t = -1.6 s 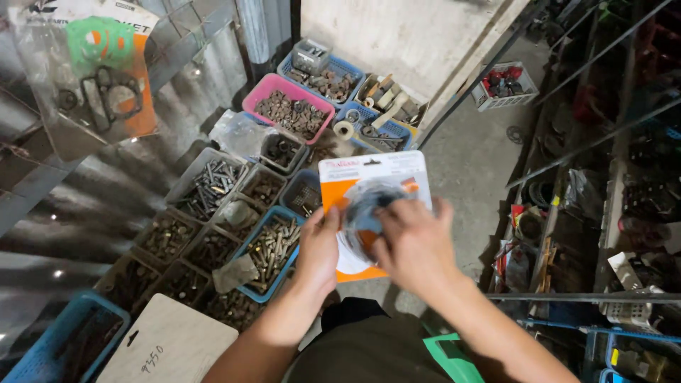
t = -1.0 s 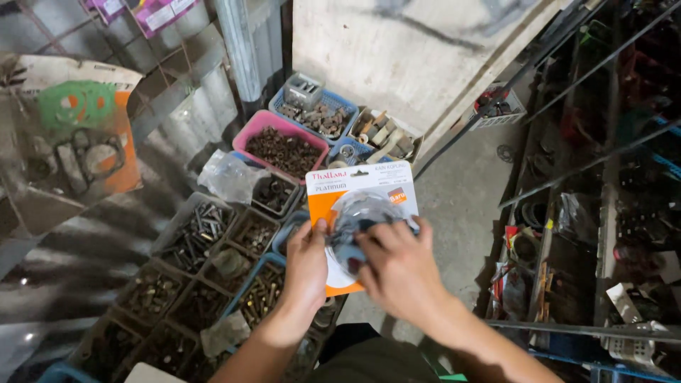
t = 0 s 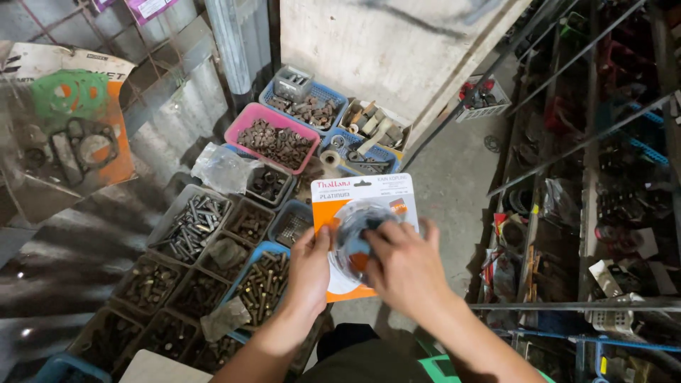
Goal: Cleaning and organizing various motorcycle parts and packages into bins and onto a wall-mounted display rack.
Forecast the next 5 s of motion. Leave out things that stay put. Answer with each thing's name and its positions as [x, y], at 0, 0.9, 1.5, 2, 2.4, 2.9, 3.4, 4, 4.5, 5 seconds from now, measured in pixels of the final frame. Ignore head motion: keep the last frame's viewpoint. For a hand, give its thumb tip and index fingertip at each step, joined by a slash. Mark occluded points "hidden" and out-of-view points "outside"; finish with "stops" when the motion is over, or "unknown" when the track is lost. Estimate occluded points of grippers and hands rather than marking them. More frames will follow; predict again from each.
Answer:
orange and white clutch plate package: [365, 236] [338, 224] [335, 216] [319, 236] [325, 278] [311, 325] [286, 320] [234, 331] [210, 367] outside
dark blue-gray cloth: [365, 234] [351, 214] [330, 235] [323, 251] [317, 280] [301, 334] [267, 350] [241, 322] [205, 369] outside
left hand: [325, 230]/[337, 229] [300, 228]/[313, 224] [295, 226]/[307, 220] [279, 249]/[295, 250] [281, 287]/[296, 280] [266, 329]/[284, 324] [233, 343]/[246, 332] [190, 369]/[211, 355] outside outside
right hand: [367, 260]/[367, 235] [356, 238]/[355, 208] [341, 255]/[328, 227] [333, 274]/[316, 248] [328, 307]/[317, 282] [314, 354]/[310, 337] outside/[260, 370] [274, 332]/[237, 317] [232, 356]/[200, 366] outside

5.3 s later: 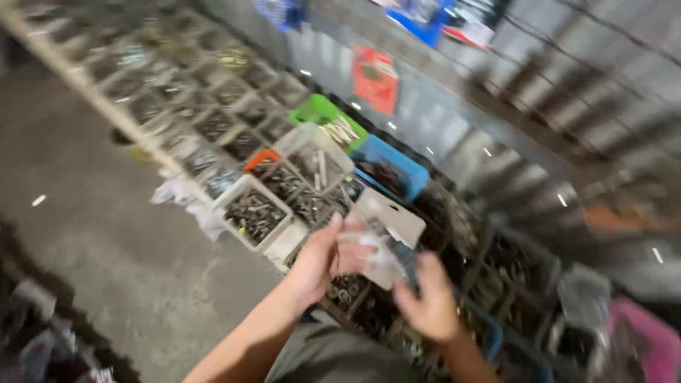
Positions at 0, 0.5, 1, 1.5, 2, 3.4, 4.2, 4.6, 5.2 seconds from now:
orange and white clutch plate package: [372, 253] [388, 245] [394, 234] [395, 236] [442, 275] [410, 192] hidden hidden hidden
dark blue-gray cloth: [406, 266] [470, 288] [369, 245] [368, 245] [512, 316] [423, 291] hidden hidden hidden
left hand: [344, 227]/[356, 239] [369, 209]/[370, 220] [371, 176]/[379, 207] [373, 182]/[382, 208] [403, 248]/[415, 253] [375, 180]/[374, 204] unknown
right hand: [400, 291]/[405, 261] [483, 277]/[483, 280] [340, 266]/[362, 244] [339, 271]/[364, 240] [495, 309]/[493, 313] [409, 304]/[423, 286] unknown

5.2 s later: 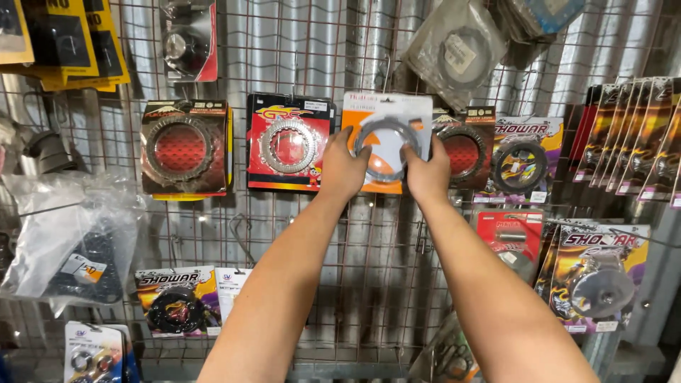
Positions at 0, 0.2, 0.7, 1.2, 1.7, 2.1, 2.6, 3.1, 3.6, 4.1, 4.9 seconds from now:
orange and white clutch plate package: [386, 143] [385, 140] [387, 147] [392, 149] [401, 178] [414, 160] [402, 152] [401, 166] [403, 170] [404, 165] [407, 169]
left hand: [368, 149]/[351, 129] [368, 145]/[351, 129] [371, 157]/[354, 138] [406, 138]/[392, 105] [390, 120]/[393, 104] [392, 111]/[387, 119] [398, 117]/[386, 112] [408, 99]/[387, 110] [399, 125]/[392, 123] [403, 108]/[396, 117] [412, 116]/[403, 120]
right hand: [402, 143]/[429, 132] [403, 140]/[426, 130] [405, 152]/[427, 141] [412, 153]/[435, 138] [420, 171]/[438, 151] [435, 155]/[456, 133] [422, 146]/[435, 134] [414, 159]/[436, 134] [419, 159]/[432, 150] [418, 158]/[440, 133] [425, 162]/[444, 142]

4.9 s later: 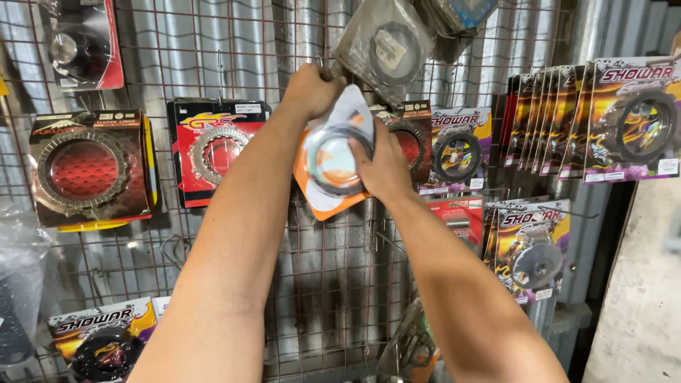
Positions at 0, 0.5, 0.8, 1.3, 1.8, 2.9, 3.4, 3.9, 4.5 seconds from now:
orange and white clutch plate package: [335, 154] [325, 143] [327, 147] [332, 153] [331, 145] [331, 134] [333, 134] [331, 137] [332, 147]
left hand: [339, 85]/[329, 90] [326, 96]/[325, 83] [327, 104]/[310, 93] [331, 103]/[317, 95] [342, 80]/[322, 83] [329, 89]/[321, 84] [329, 88]/[317, 77] [329, 88]/[322, 80] [328, 84]/[327, 86]
right hand: [355, 145]/[377, 118] [345, 132]/[368, 108] [346, 135]/[361, 119] [351, 148]/[371, 132] [348, 137]/[378, 117] [353, 124]/[372, 106] [353, 123]/[372, 111] [350, 127]/[373, 119] [350, 133]/[373, 127]

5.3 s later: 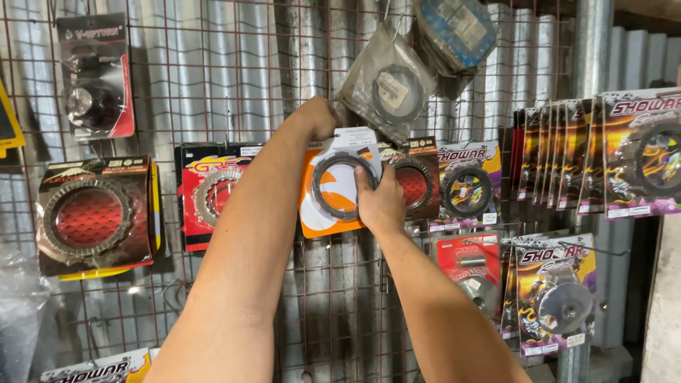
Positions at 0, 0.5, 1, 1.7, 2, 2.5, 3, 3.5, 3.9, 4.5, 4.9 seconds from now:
left hand: [327, 125]/[338, 127] [322, 118]/[319, 117] [329, 141]/[331, 123] outside outside outside outside outside outside outside outside
right hand: [359, 167]/[379, 165] [358, 167]/[377, 166] [358, 185]/[380, 170] outside outside outside outside outside outside outside outside

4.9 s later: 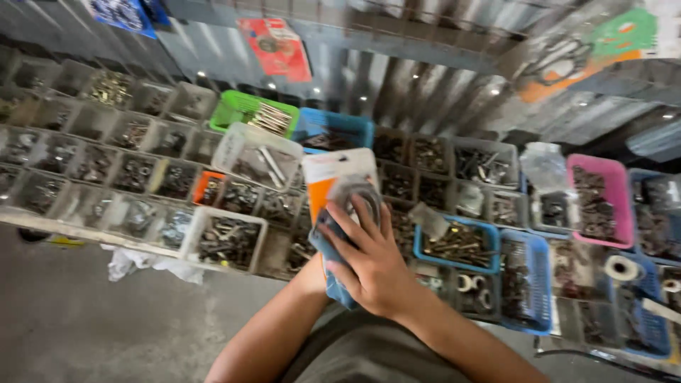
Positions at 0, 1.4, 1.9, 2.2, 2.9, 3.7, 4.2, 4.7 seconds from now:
orange and white clutch plate package: [344, 207] [287, 184] [392, 212] [367, 208] [308, 187] [350, 164] [352, 159] [325, 149]
dark blue-gray cloth: [338, 247] [338, 182] [414, 214] [390, 202] [321, 189] [372, 190] [354, 183] [295, 138]
left hand: [331, 170]/[338, 154] [305, 155]/[295, 123] [369, 193]/[382, 200] [333, 206]/[375, 200] [271, 161]/[322, 157] [320, 158]/[338, 159] [323, 141]/[339, 149] [309, 179]/[326, 174]
right hand: [329, 256]/[321, 224] [359, 176]/[346, 172] [407, 214]/[402, 195] [393, 207]/[390, 189] [351, 201]/[334, 177] [384, 198]/[368, 188] [365, 202]/[352, 182] [286, 187]/[301, 144]

